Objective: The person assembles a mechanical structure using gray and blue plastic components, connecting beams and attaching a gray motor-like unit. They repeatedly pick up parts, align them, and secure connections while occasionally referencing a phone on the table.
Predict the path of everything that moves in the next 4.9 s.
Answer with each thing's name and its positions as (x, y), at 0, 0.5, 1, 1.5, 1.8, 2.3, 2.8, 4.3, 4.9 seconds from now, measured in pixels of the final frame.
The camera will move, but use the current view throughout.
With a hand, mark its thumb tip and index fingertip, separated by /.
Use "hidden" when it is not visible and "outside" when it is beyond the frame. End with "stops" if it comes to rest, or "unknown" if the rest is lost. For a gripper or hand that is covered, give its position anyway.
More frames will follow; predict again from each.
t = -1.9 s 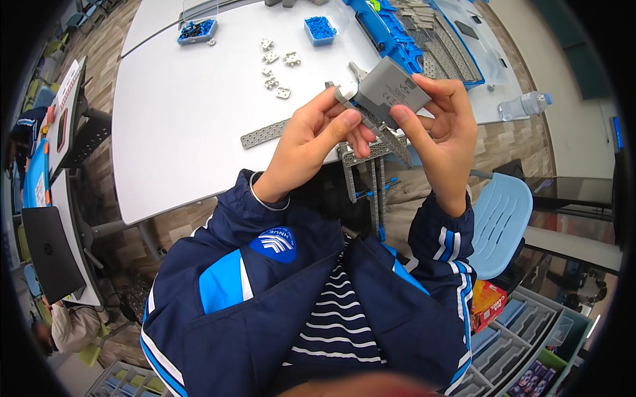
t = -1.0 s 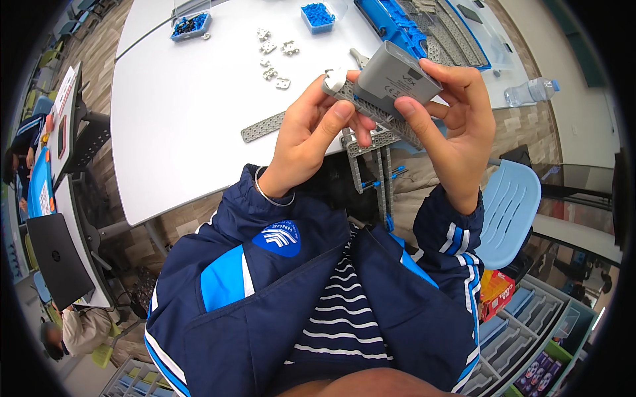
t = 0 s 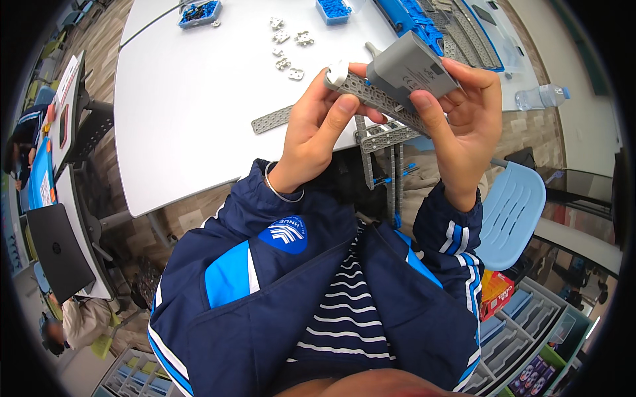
gray motor unit: (410, 71) (401, 72) (402, 85) (399, 80) (399, 82) (398, 83) (394, 82) (404, 116) (426, 139)
gray perforated plate with white connector: (382, 101) (379, 104) (372, 108) (382, 113) (381, 115) (379, 117) (375, 115) (376, 128) (383, 128)
left hand: (349, 97)/(365, 68) (348, 96)/(363, 69) (345, 95)/(362, 70) (354, 97)/(373, 80) (356, 98)/(375, 84) (355, 99)/(373, 83) (347, 96)/(366, 74) (359, 102)/(380, 88) (431, 189)/(413, 102)
right hand: (412, 95)/(447, 65) (403, 97)/(434, 65) (417, 99)/(430, 67) (409, 104)/(427, 68) (408, 101)/(425, 69) (406, 103)/(422, 71) (402, 101)/(422, 74) (391, 134)/(431, 126) (396, 158)/(430, 133)

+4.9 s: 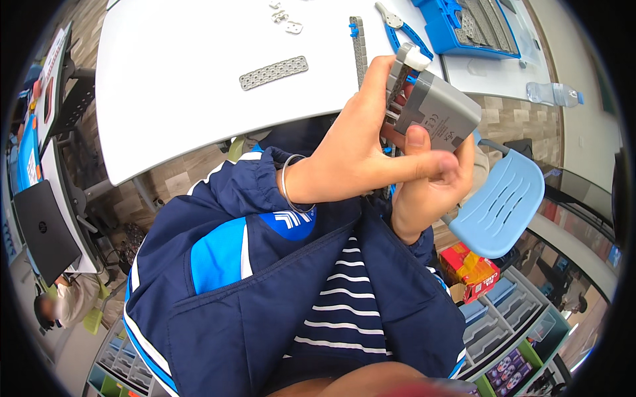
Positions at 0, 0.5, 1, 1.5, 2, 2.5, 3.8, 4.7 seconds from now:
gray motor unit: (439, 111) (434, 115) (420, 106) (416, 144) (418, 158) (331, 33) (309, 42) (293, 49)
gray perforated plate with white connector: (392, 91) (390, 90) (390, 74) (402, 98) (422, 114) (340, 70) (346, 25) (328, 48)
left hand: (441, 168)/(429, 68) (439, 147)/(411, 71) (431, 144)/(418, 59) (424, 191)/(427, 95) (416, 196)/(438, 106) (336, 45)/(348, 12) (284, 18)/(338, 26) (261, 29)/(318, 55)
right hand: (403, 127)/(443, 105) (405, 128)/(438, 107) (385, 122)/(426, 107) (433, 198)/(425, 76) (434, 205)/(446, 88) (422, 104)/(450, 72) (410, 50)/(398, 29) outside

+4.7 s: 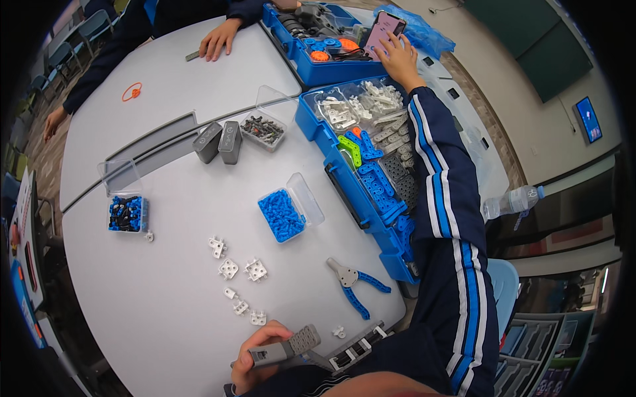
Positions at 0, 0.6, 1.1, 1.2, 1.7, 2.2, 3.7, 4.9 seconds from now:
gray motor unit: (269, 354) (273, 358) (321, 383) outside outside outside outside outside
gray perforated plate with white connector: (297, 343) (302, 345) (352, 372) (366, 394) outside outside (374, 393) (370, 390)
gray beam frame with blue pins: (356, 352) (356, 352) (365, 351) (370, 355) (380, 373) (375, 367) (370, 364) (370, 364)
left hand: (238, 355)/(289, 336) (248, 367)/(298, 333) outside/(335, 345) outside/(353, 369) outside outside/(362, 386) outside/(359, 377) outside/(360, 376)
right hand: (375, 51)/(381, 39) (380, 62)/(380, 46) (347, 375)/(347, 361) (359, 375)/(354, 368) (375, 392)/(367, 388) (370, 386)/(363, 382) (367, 379)/(356, 376) (367, 376)/(355, 373)

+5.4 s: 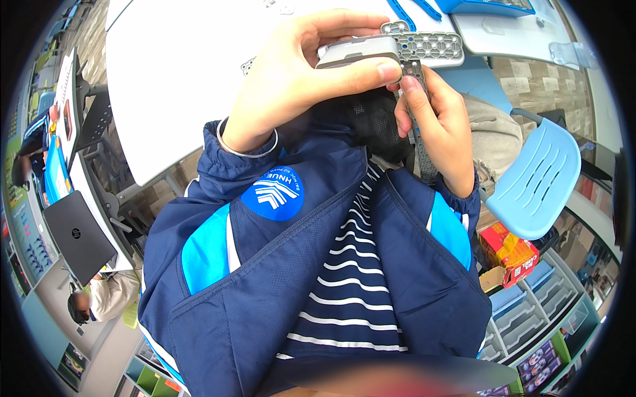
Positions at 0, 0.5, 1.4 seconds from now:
gray motor unit: (359, 53) (357, 52) (308, 63)
gray perforated plate with white connector: (406, 47) (406, 47) (346, 92)
gray beam frame with blue pins: (416, 109) (415, 110) (395, 104)
left hand: (414, 69)/(391, 21) (399, 59)/(386, 24) (320, 81)/(331, 17)
right hand: (406, 80)/(394, 87) (406, 78)/(392, 87) (379, 107)/(371, 109)

